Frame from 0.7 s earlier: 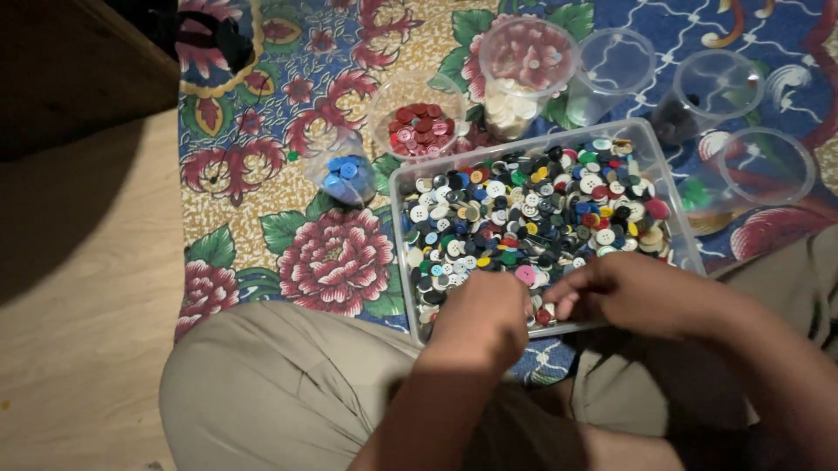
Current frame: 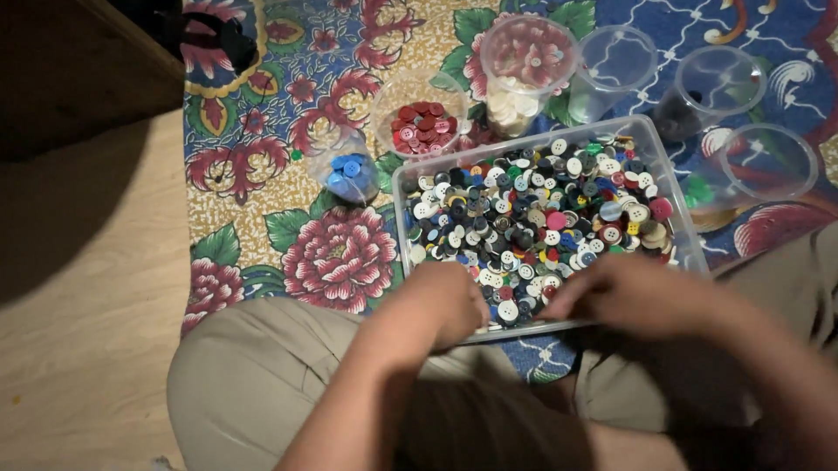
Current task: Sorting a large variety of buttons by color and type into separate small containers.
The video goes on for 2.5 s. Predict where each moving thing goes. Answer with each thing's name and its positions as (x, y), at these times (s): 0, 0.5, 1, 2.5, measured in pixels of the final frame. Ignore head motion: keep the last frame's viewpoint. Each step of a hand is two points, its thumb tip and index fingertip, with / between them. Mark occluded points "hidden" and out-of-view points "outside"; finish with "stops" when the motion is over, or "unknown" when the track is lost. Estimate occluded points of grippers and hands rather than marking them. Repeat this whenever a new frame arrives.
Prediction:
left hand: (471, 315)/(479, 325) (504, 288)/(507, 272) (460, 271)/(472, 255) (494, 293)/(466, 240)
right hand: (592, 312)/(555, 326) (579, 273)/(531, 253) (596, 254)/(558, 248) (595, 290)/(608, 266)

